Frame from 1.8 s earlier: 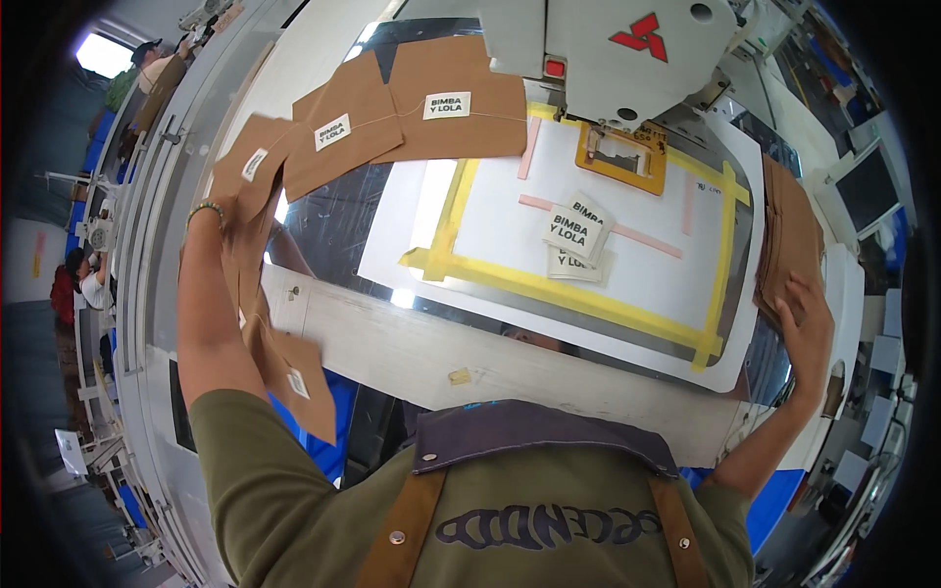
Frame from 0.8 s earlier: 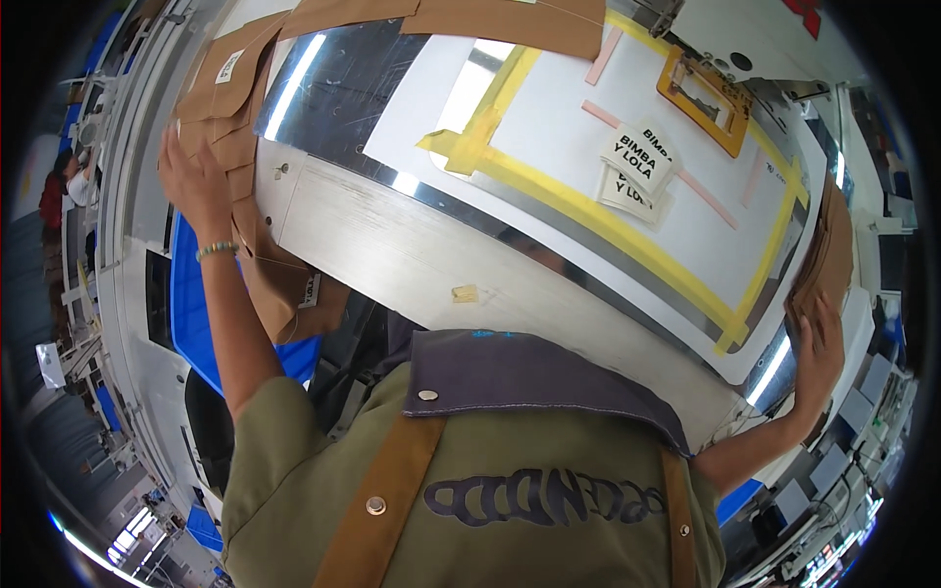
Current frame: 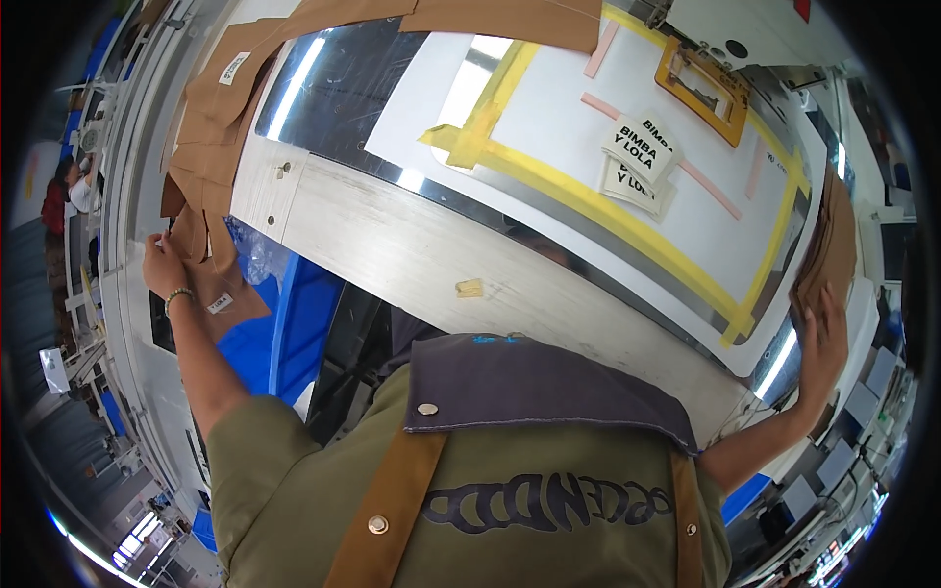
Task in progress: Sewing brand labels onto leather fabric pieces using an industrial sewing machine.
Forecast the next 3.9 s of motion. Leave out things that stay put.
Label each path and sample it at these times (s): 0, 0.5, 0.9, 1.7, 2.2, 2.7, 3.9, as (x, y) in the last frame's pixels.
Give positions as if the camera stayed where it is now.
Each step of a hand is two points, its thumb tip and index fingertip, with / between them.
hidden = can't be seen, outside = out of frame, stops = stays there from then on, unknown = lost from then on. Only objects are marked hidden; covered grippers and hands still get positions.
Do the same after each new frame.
brown leather piece with label: (503, 16) (503, 16) (503, 16) outside outside stops
chain of labeled brown leather pieces: (215, 118) (243, 75) stops
brown leather piece: (835, 243) (835, 243) (843, 268) (841, 265) (868, 260) (786, 167) (693, 106)
stack of white brand labels: (638, 162) (638, 162) (632, 168) (621, 159) (621, 159) (647, 228) (638, 218)
left hand: (162, 235)/(158, 241) (184, 93)/(185, 69) (562, 156)/(609, 151) (481, 16)/outside (560, 172)/(611, 91) (597, 240)/(663, 206) (561, 126)/(606, 75)
right hand: (815, 309)/(824, 286) (813, 304)/(819, 288) (815, 308)/(816, 298) (811, 296)/(813, 287) (852, 277)/(857, 269) (701, 175)/(699, 162) (713, 238)/(736, 175)

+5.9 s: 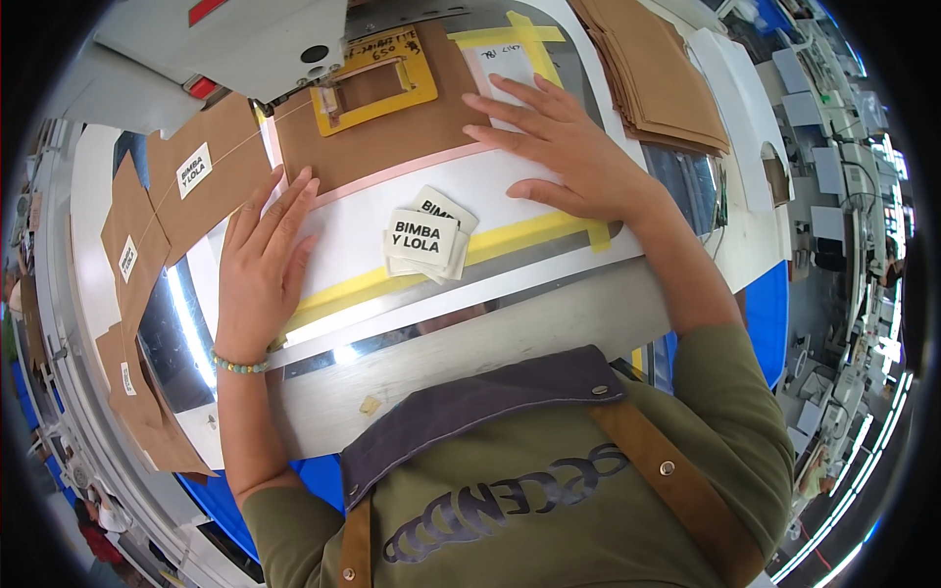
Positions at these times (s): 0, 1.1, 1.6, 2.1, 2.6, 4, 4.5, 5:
brown leather piece: (373, 115) (384, 113) (379, 128) (350, 129) (350, 129) (350, 136) (343, 142) (339, 141)
white BIMBA Y LOLA label: (421, 237) (421, 237) (411, 225) (403, 120) (369, 97) (357, 98) (358, 102) (344, 87)
left hand: (306, 235)/(316, 182) (304, 235)/(309, 184) (298, 230)/(301, 181) (430, 332)/(456, 293) (410, 265)/(432, 206) (323, 203)/(326, 145) unknown
right hand: (508, 192)/(473, 131) (508, 197)/(478, 141) (450, 262)/(447, 239) (454, 123)/(454, 123) (410, 112)/(399, 96) (384, 149)/(369, 115) (379, 148)/(362, 112) (370, 132)/(357, 99)

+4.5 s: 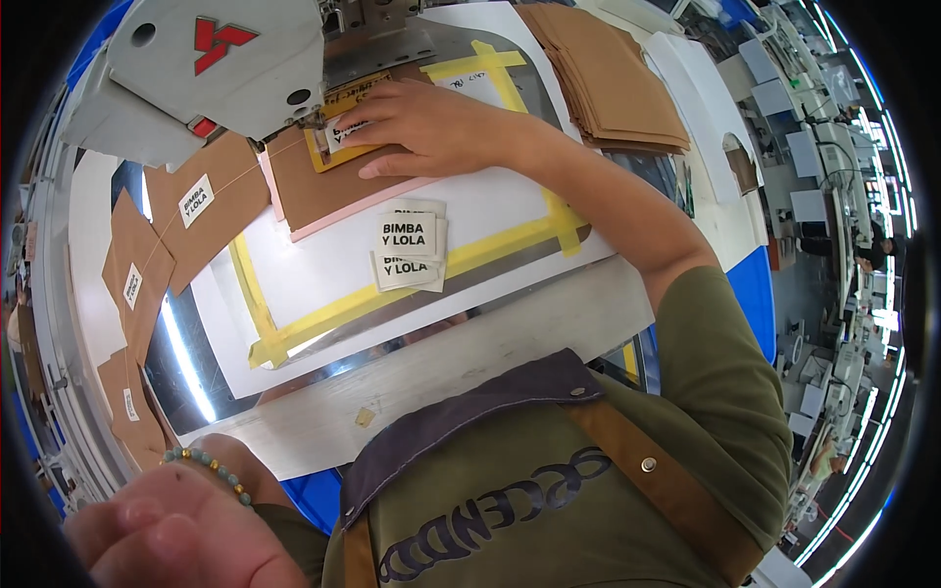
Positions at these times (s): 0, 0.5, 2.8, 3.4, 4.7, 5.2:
brown leather piece with label: (197, 200) (197, 200) (197, 200) (197, 200) (146, 239) (158, 252)
chain of labeled brown leather pieces: (132, 407) (132, 407) (132, 407) (132, 407) (143, 415) (151, 416)
brown leather piece: (341, 171) (335, 168) (357, 150) (344, 160) (204, 206) (219, 201)
brown leather piece: (607, 76) (607, 76) (607, 76) (607, 76) (607, 76) (616, 99)
white BIMBA Y LOLA label: (346, 134) (332, 120) hidden (322, 143) (200, 207) (219, 201)
right hand: (367, 175)/(350, 143) (358, 161)/(344, 131) outside (447, 170)/(433, 153) (571, 131)/(569, 116) (634, 151)/(632, 130)

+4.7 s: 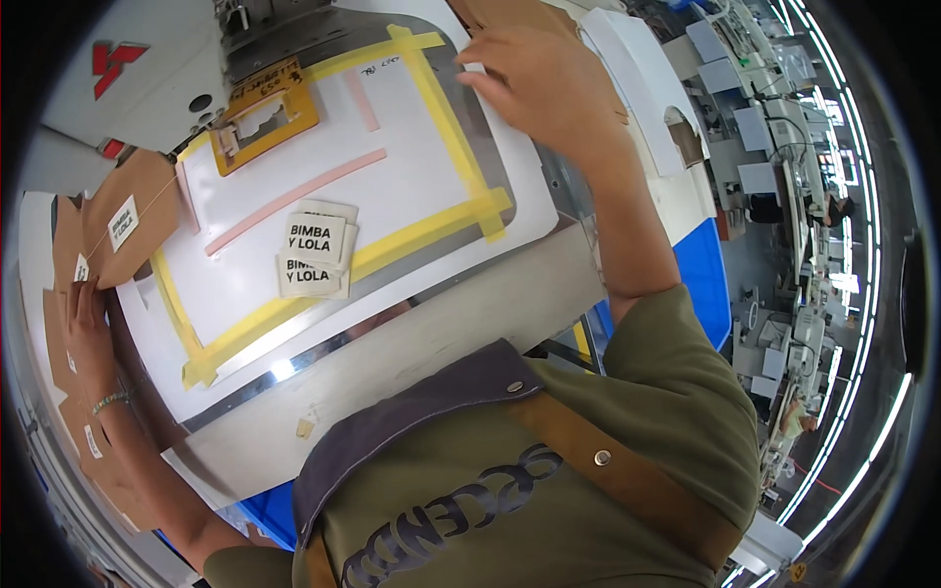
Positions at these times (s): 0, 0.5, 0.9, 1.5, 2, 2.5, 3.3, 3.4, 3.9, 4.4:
brown leather piece: (507, 18) (525, 43) (524, 33) (543, 39) (518, 24) (518, 23) (392, 56) (388, 62) (393, 65) (384, 68)
stack of white brand labels: (316, 250) (316, 250) (347, 249) (336, 249) stops
white BIMBA Y LOLA label: (313, 238) (313, 238) (344, 244) stops
left hand: (91, 295)/(90, 277) (232, 284)/(226, 219) (333, 302)/(343, 228) (275, 267)/(278, 200) (273, 264)/(282, 217) (275, 277)/(279, 232) (304, 195)/(316, 144) (304, 195)/(314, 155) (308, 216)/(314, 177) (331, 200)/(354, 122)
right hand: (472, 80)/(470, 66) (555, 100)/(552, 79) (531, 82)/(548, 85) (456, 62)/(439, 51) (521, 62)/(537, 59) (550, 25)/(557, 28) (422, 136)/(398, 134) (453, 127)/(428, 124) (453, 153)/(449, 144) (375, 171)/(355, 165)

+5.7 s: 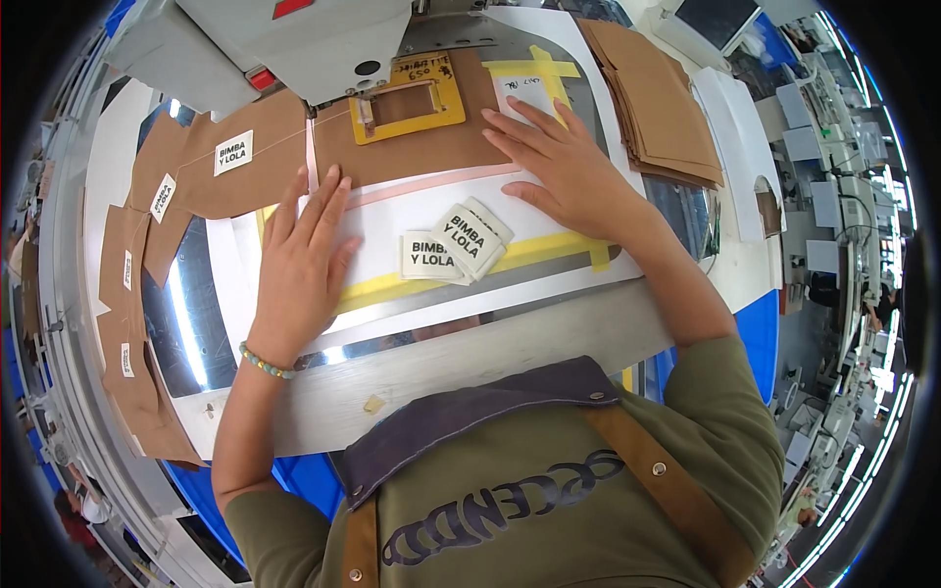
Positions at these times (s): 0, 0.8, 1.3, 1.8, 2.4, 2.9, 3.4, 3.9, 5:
stack of white brand labels: (456, 245) (456, 245) (456, 245) (456, 245) (429, 235) (429, 247) stops
white BIMBA Y LOLA label: (468, 237) (468, 237) (468, 237) (468, 237) (448, 223) hidden hidden hidden hidden

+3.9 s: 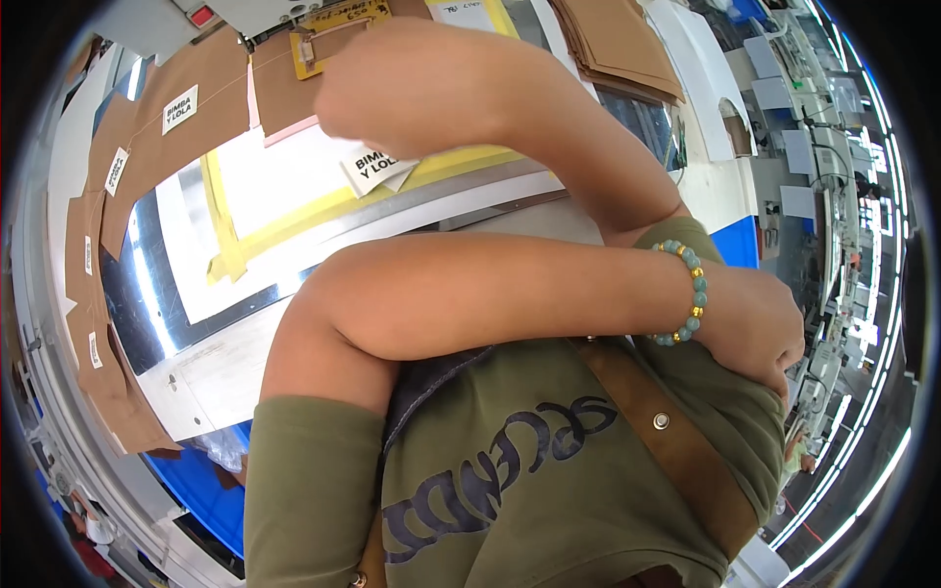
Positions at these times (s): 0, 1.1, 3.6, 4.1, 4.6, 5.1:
brown leather piece: (294, 88) (294, 88) (339, 75) (328, 78) (324, 81) (322, 66)
left hand: (778, 412)/(752, 374) (764, 392)/(736, 360) (325, 98)/(330, 50) (716, 306)/(743, 262) (805, 399)/(743, 357) (774, 414)/(726, 369)
right hand: (376, 120)/(372, 125) (419, 179)/(413, 184) (361, 72)/(342, 52) (350, 69)/(335, 54) (375, 59)/(365, 57) (375, 43)/(353, 42)

